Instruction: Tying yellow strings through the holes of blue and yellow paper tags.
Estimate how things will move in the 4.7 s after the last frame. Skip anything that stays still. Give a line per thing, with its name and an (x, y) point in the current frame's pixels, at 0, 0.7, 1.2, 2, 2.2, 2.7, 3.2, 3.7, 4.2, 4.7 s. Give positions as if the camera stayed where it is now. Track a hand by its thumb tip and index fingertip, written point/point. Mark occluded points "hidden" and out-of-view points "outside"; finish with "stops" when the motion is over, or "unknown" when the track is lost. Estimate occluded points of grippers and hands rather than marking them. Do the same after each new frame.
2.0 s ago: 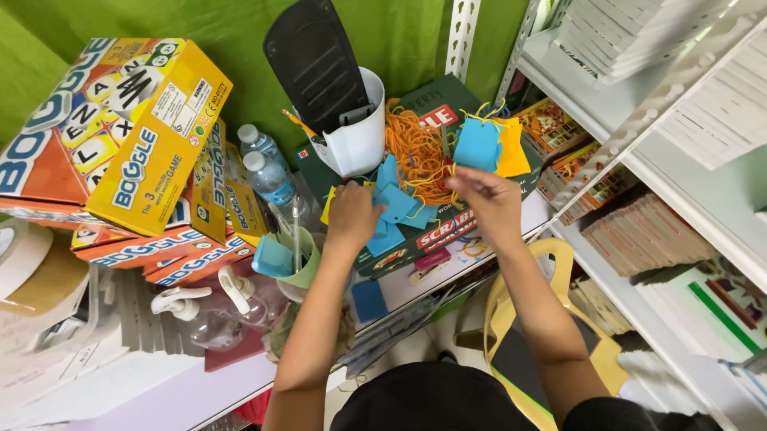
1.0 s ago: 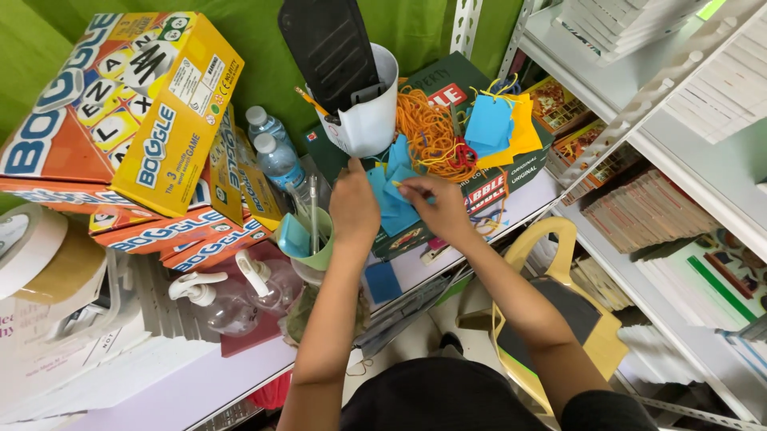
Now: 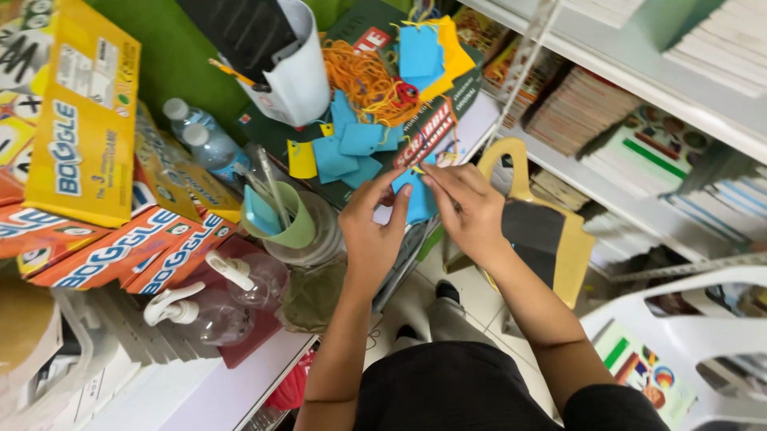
blue paper tag: (415, 196) (465, 227) (518, 243) (656, 331) (677, 344) (726, 391) (737, 409) (711, 418) outside outside
yellow string: (417, 170) (473, 205) (527, 226) (676, 315) (700, 334) (761, 386) (754, 402) (754, 406) (754, 411) (753, 415)
left hand: (409, 189)/(402, 169) (456, 220)/(452, 202) (513, 242)/(513, 223) (654, 327)/(656, 306) (676, 342)/(679, 323) (731, 394)/(743, 378) (748, 420)/outside (704, 395)/(726, 391) (688, 391)/(699, 383) (705, 392)/(716, 383)
right hand: (429, 181)/(428, 165) (485, 217)/(489, 205) (537, 243)/(542, 227) (682, 326)/(697, 324) (706, 345)/(723, 346) (752, 392)/outside (742, 407)/outside (742, 423)/outside outside outside

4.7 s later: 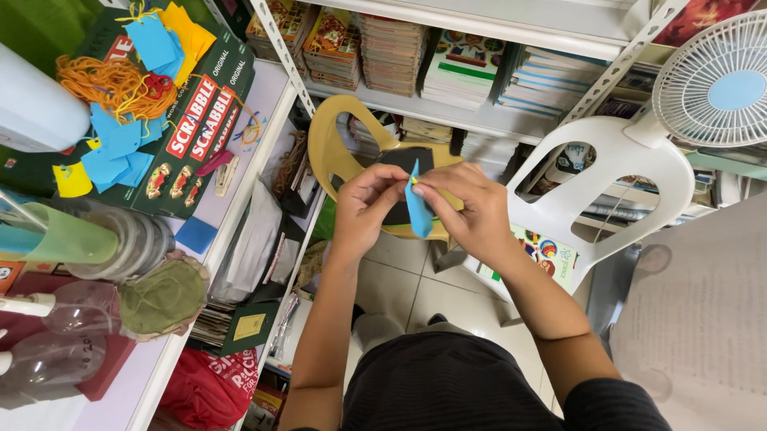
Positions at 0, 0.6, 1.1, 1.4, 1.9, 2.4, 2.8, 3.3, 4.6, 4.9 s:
blue paper tag: (417, 206) (424, 205) (433, 200) (434, 211) (455, 189) (487, 193) (481, 194) hidden (476, 183) (480, 189)
yellow string: (413, 180) (423, 181) (431, 182) (436, 182) (453, 173) (482, 180) (467, 165) (485, 148) (506, 149) (513, 158)
left hand: (401, 186)/(404, 175) (408, 188)/(406, 178) (411, 183)/(411, 175) (421, 181)/(424, 177) (423, 165)/(426, 163) (445, 165)/(447, 163) (457, 154)/(459, 151) (476, 151)/(464, 125) (495, 145)/(496, 142) (499, 164)/(500, 159)
right hand: (421, 192)/(421, 180) (427, 190)/(427, 178) (434, 192)/(430, 178) (438, 192)/(439, 165) (475, 184)/(474, 177) (496, 186)/(497, 178) (485, 175)/(486, 162) (483, 162)/(483, 154) (514, 165)/(514, 159) (510, 171)/(512, 167)

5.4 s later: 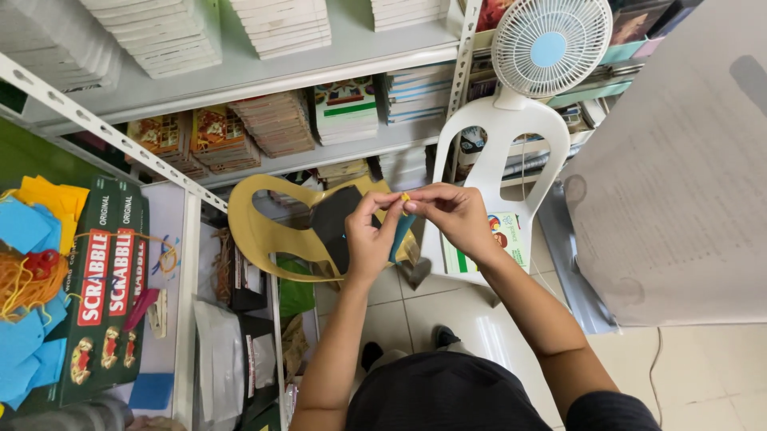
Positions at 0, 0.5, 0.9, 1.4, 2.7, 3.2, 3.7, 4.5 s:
blue paper tag: (401, 233) (381, 246) (344, 217) (330, 233) (323, 263) (322, 242) (341, 241) (329, 241)
yellow string: (405, 198) (384, 203) (356, 199) (331, 202) (318, 231) (324, 217) (325, 221) (332, 220)
left hand: (402, 203)/(398, 198) (377, 213)/(378, 203) (354, 205)/(348, 200) (325, 203)/(320, 197) (310, 229)/(302, 226) (304, 228)/(305, 215) (322, 229)/(315, 224) (311, 221)/(317, 219)
right hand: (412, 207)/(407, 198) (388, 217)/(382, 207) (368, 200)/(365, 189) (344, 207)/(336, 198) (328, 226)/(319, 225) (337, 217)/(332, 216) (339, 224)/(335, 221) (353, 220)/(353, 217)

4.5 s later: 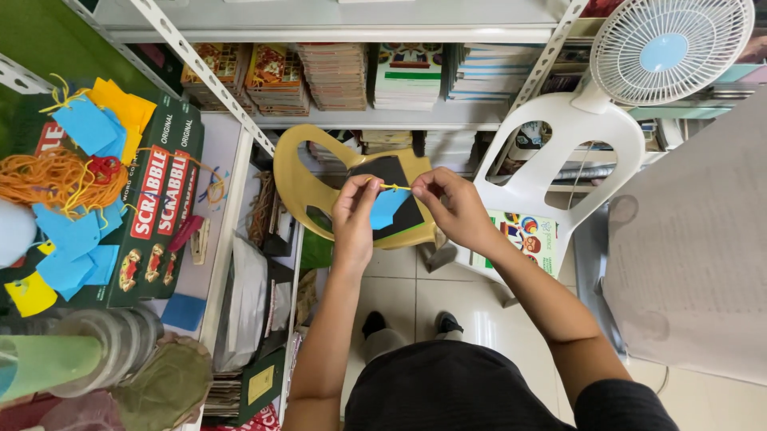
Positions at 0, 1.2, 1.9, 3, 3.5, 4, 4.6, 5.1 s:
blue paper tag: (387, 207) (354, 245) (355, 236) (349, 223) (362, 234) (344, 196) (331, 195) (340, 194)
yellow string: (394, 187) (371, 226) (364, 215) (351, 185) (362, 212) (349, 188) (355, 211) (351, 201)
left hand: (373, 183)/(378, 182) (365, 216)/(351, 202) (355, 210)/(334, 202) (346, 197)/(318, 193) (357, 209)/(331, 195) (352, 201)/(333, 205) (349, 216)/(336, 235) (345, 204)/(331, 214)
right hand: (417, 192)/(417, 188) (378, 219)/(366, 213) (364, 206)/(354, 196) (371, 203)/(361, 195) (367, 206)/(351, 199) (365, 192)/(363, 186) (366, 205)/(361, 205) (362, 205)/(359, 198)

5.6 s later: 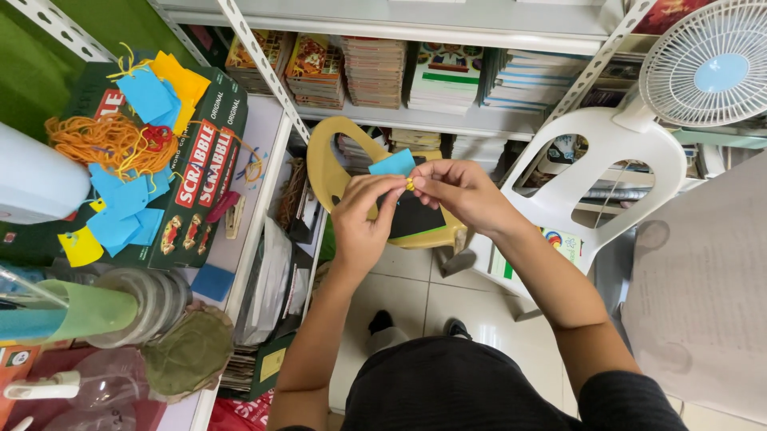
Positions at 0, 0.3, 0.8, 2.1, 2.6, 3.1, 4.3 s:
blue paper tag: (393, 165) (387, 175) (397, 198) (391, 210) (371, 240) (318, 230) (201, 183)
yellow string: (410, 184) (405, 180) (399, 188) (393, 190) (359, 210) (299, 205) (168, 148)
left hand: (399, 189)/(398, 180) (405, 189)/(398, 180) (391, 188)/(390, 188) (406, 215)/(392, 184) (367, 224)/(367, 221) (299, 214)/(303, 210) (129, 155)/(137, 154)
right hand: (419, 182)/(410, 186) (415, 178)/(407, 180) (412, 189)/(410, 191) (416, 196)/(422, 197) (368, 204)/(376, 206) (313, 189)/(305, 186) (167, 151)/(158, 141)

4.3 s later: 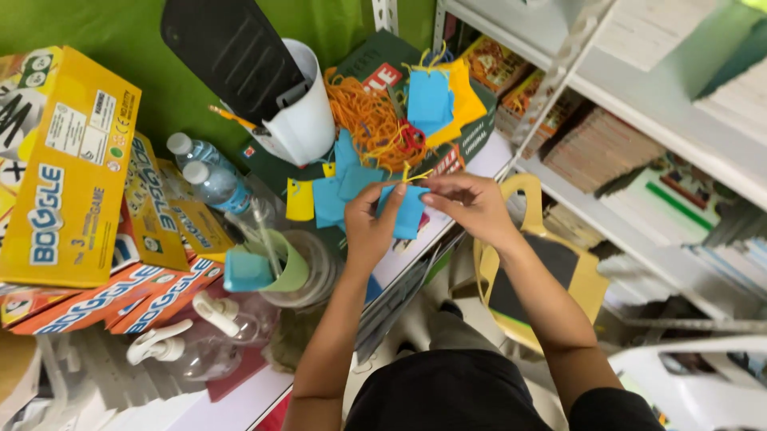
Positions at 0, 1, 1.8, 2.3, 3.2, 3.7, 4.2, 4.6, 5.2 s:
blue paper tag: (404, 210) (432, 106) stops
yellow string: (411, 175) (439, 72) (432, 70) stops
yellow string: hidden hidden (380, 113) (418, 156) (399, 239) (408, 221) (454, 207) hidden hidden
left hand: (401, 189)/(403, 186) (375, 170)/(359, 157) (379, 192)/(366, 169) (415, 171)/(416, 156) (391, 234)/(395, 227) (403, 229)/(406, 221) (455, 220)/(452, 211) (459, 220)/(455, 212) (362, 226)/(351, 208)
right hand: (431, 201)/(428, 186) (450, 96)/(460, 89) (390, 119)/(390, 110) (432, 169)/(428, 162) (412, 258)/(405, 254) (425, 240)/(420, 221) (463, 221)/(458, 209) (467, 201)/(463, 194) (398, 213)/(396, 205)

